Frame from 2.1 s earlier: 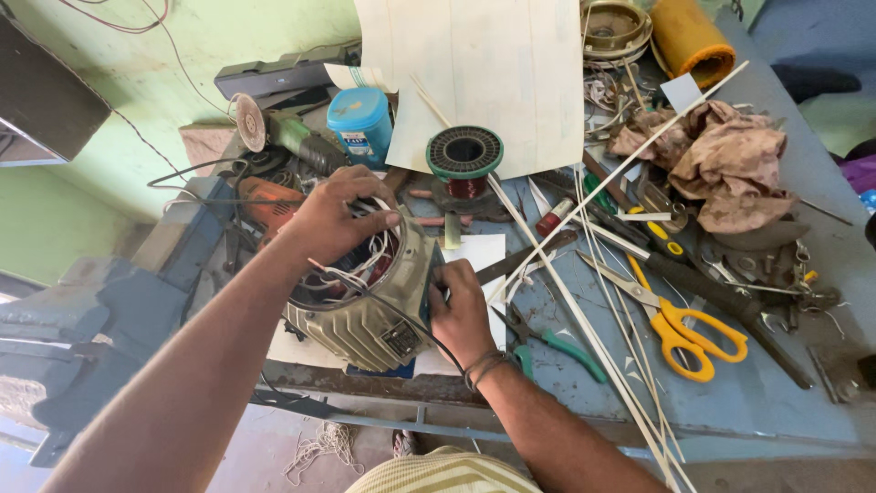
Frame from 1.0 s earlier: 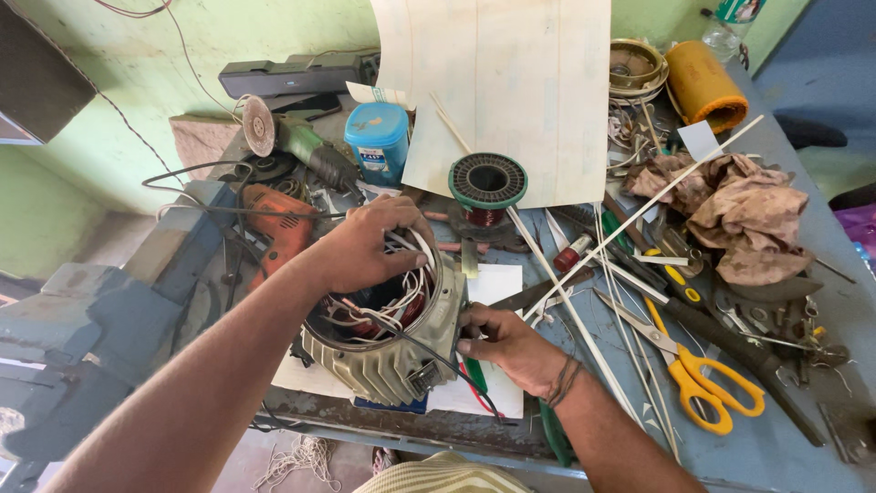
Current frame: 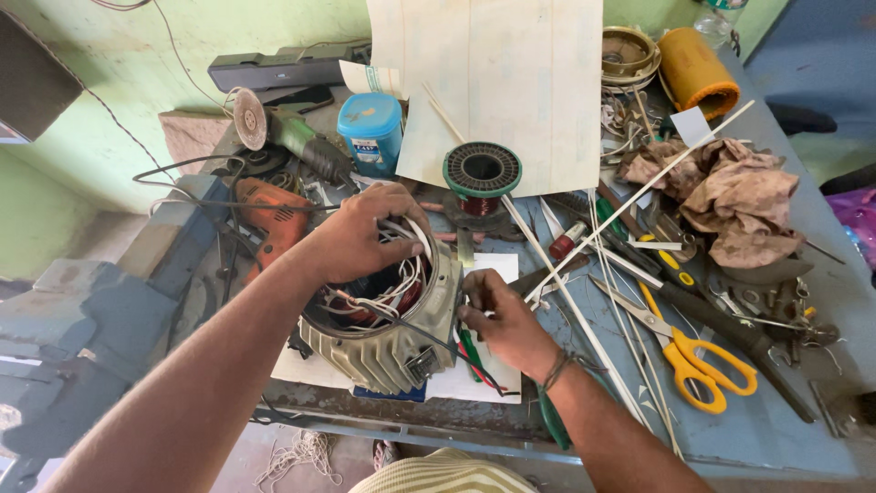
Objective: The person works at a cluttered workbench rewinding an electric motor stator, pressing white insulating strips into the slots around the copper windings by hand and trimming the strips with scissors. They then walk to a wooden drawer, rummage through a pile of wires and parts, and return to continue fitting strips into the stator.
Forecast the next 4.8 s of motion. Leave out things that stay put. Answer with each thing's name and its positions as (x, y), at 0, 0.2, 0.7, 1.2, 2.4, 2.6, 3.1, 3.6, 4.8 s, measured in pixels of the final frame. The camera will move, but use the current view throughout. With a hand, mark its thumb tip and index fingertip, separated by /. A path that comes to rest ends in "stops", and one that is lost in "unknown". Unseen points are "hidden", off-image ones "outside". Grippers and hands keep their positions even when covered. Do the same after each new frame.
left hand: (418, 252)/(425, 232) (416, 252)/(424, 232) (417, 243)/(421, 219) (420, 240)/(422, 217) (425, 246)/(424, 230) (424, 260)/(427, 247) (411, 246)/(423, 240) (408, 242)/(414, 231) (369, 236)/(393, 222)
right hand: (457, 312)/(461, 299) (453, 324)/(444, 303) (452, 313)/(443, 313) (459, 321)/(460, 317) (476, 325)/(481, 344) (487, 361)/(487, 379) (470, 345)/(479, 344) (476, 347)/(482, 343) (457, 328)/(464, 318)

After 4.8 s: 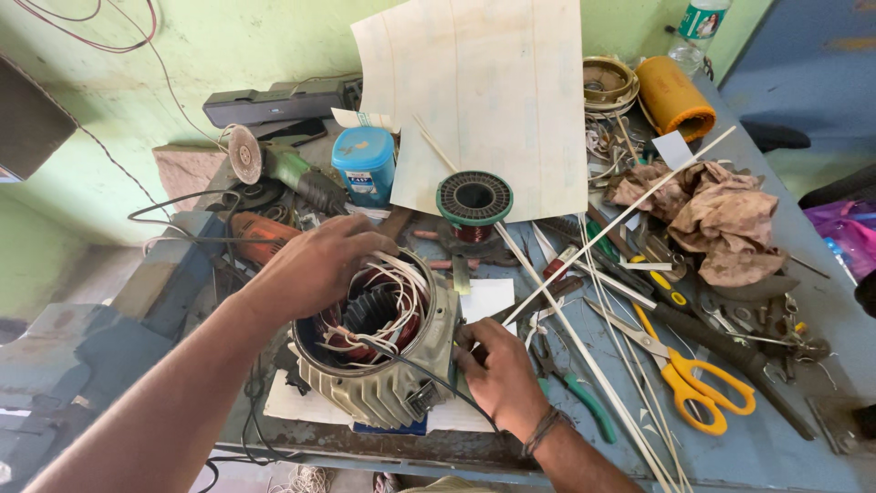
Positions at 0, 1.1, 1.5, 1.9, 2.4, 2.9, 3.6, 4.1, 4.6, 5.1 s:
electric motor stator: (376, 338) (377, 342) (377, 344) (381, 337) (387, 344) (395, 340) (397, 341) (399, 341) (406, 338) (408, 340)
left hand: (365, 265)/(388, 251) (401, 299)/(416, 295) (395, 296)/(415, 287) (360, 261)/(364, 249) (401, 265)/(403, 255) (360, 256)/(366, 257) (382, 254)/(387, 246) (381, 255)/(389, 249) (393, 258)/(406, 247) (406, 250)/(418, 237)
right hand: (455, 353)/(462, 343) (457, 377)/(463, 380) (463, 382)/(475, 385) (466, 358)/(469, 349) (429, 280)/(425, 258) (426, 259)/(420, 251) (421, 262)/(406, 251) (423, 258)/(403, 256) (438, 254)/(426, 234) (444, 252)/(442, 241)

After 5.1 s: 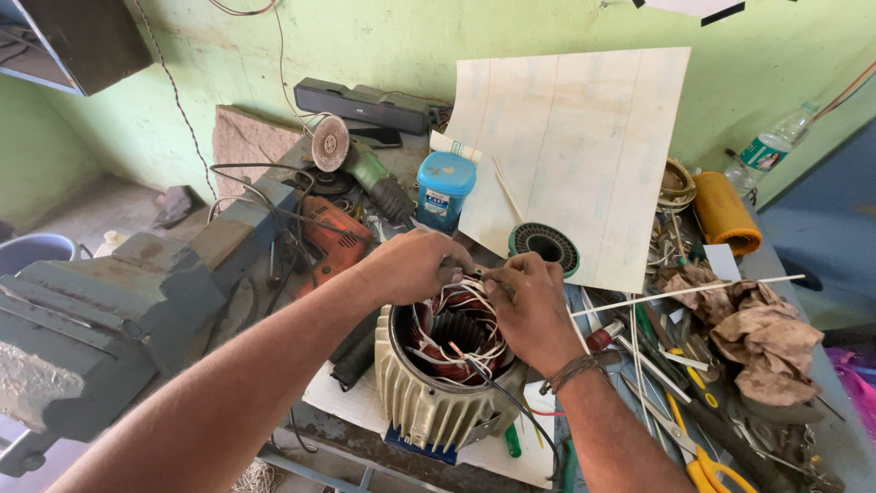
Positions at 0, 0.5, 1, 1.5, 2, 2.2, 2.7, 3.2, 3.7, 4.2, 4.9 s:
long white insulating sleeve: (682, 292) (682, 292) (682, 292) (682, 292) (682, 292) (682, 292) (682, 292) (682, 292) (656, 296) (656, 333) (631, 416)
left hand: (458, 277)/(470, 269) (456, 278)/(448, 274) (461, 280)/(455, 277) (470, 310)/(459, 300) (409, 369)/(426, 357) (416, 350)/(432, 345) (437, 375)/(431, 366) (410, 369)/(412, 354) (411, 360)/(407, 346) (410, 351)/(426, 337) (446, 371)/(456, 352)
right hand: (490, 290)/(489, 279) (488, 295)/(486, 285) (478, 296)/(477, 288) (514, 330)/(508, 312) (480, 375)/(463, 359) (470, 374)/(458, 363) (540, 379)/(546, 356) (494, 352)/(491, 305) (564, 323)/(560, 302) (571, 318)/(561, 289) (491, 384)/(496, 368)

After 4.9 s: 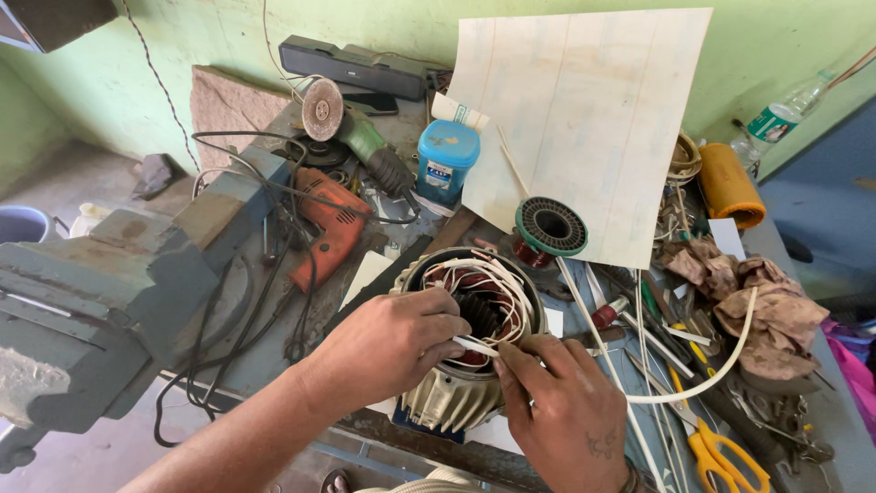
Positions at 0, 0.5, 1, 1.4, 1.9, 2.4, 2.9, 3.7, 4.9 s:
long white insulating sleeve: (650, 400) (655, 392) (644, 325) (655, 355) (650, 363) (648, 359) (643, 305) (602, 395) (584, 396)
left hand: (454, 353)/(463, 333) (444, 350)/(459, 343) (468, 365)/(462, 347) (445, 340)/(464, 339) (459, 353)/(475, 336) (467, 347)/(466, 341) (459, 343)/(470, 333) (428, 340)/(477, 341) (469, 346)/(477, 328)
right hand: (499, 365)/(504, 349) (537, 378)/(524, 354) (531, 352)/(508, 340) (517, 348)/(514, 340) (519, 347)/(520, 340) (521, 344)/(512, 330) (517, 335)/(508, 323) (513, 357)/(512, 347) (503, 358)/(495, 358)

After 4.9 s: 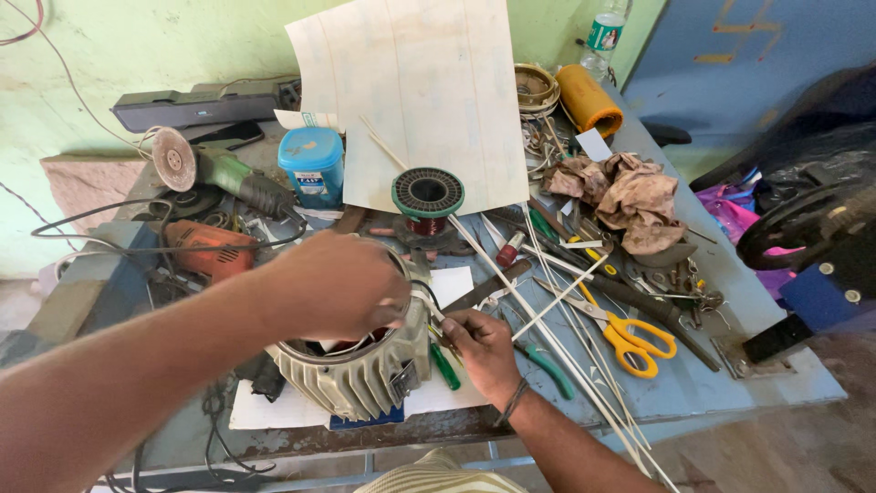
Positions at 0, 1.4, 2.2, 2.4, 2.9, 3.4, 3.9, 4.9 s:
yellow-handled scissors: (615, 327) (549, 421) (577, 306) (603, 296) stops
long white insulating sleeve: (523, 330) (517, 263) (504, 259) (556, 291) (517, 323) stops
short white insulating sleeve piece: hidden hidden hidden (511, 286) (597, 320) (644, 403) (619, 384) (767, 364)
left hand: (392, 327)/(395, 308) (474, 278)/(472, 289) (470, 273)/(477, 256) (535, 306)/(557, 287) (596, 335)/(608, 321) (490, 386)/(493, 373) (512, 403)/(502, 397) (563, 366)/(556, 363)
right hand: (448, 325)/(442, 328) (556, 467)/(537, 419) (588, 344)/(611, 283) (577, 344)/(583, 309) (509, 430)/(513, 437) (558, 391)/(552, 383) (574, 379)/(560, 376) (676, 365)/(661, 361)

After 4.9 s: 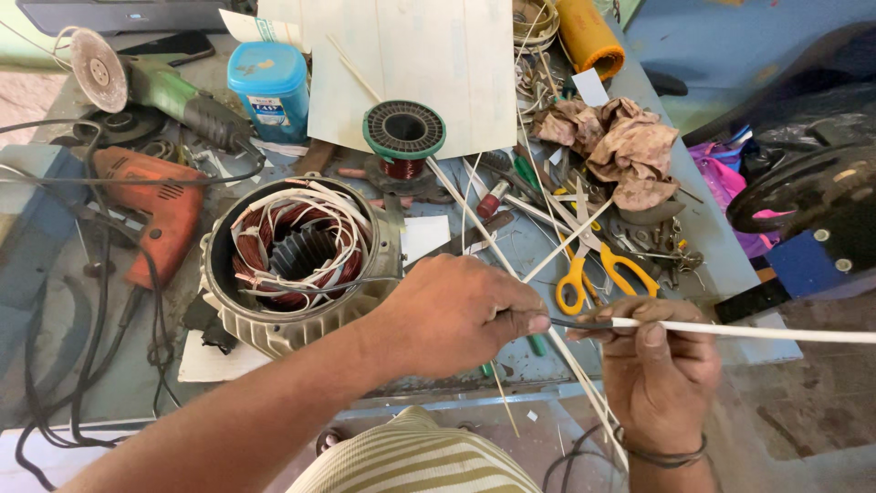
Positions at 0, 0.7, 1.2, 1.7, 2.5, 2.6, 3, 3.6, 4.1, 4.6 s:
short white insulating sleeve piece: (746, 331) (703, 275) (610, 239) (558, 226) (466, 209) (460, 212) (446, 216) (444, 252) (379, 191) (319, 139)
left hand: (542, 328)/(533, 323) (519, 308)/(515, 293) (462, 272)/(459, 259) (403, 250)/(395, 249) (364, 269)/(359, 246) (360, 278)/(355, 240) (342, 282)/(343, 267) (385, 284)/(388, 274) (339, 206)/(346, 202) (291, 192)/(311, 189)
right hand: (654, 329)/(640, 324) (566, 296)/(556, 282) (522, 256)/(514, 248) (500, 227)/(490, 226) (388, 234)/(388, 240) (385, 242)/(384, 249) (589, 167)/(551, 183) (596, 195)/(584, 197) (445, 261)/(444, 257) (372, 187)/(380, 188)

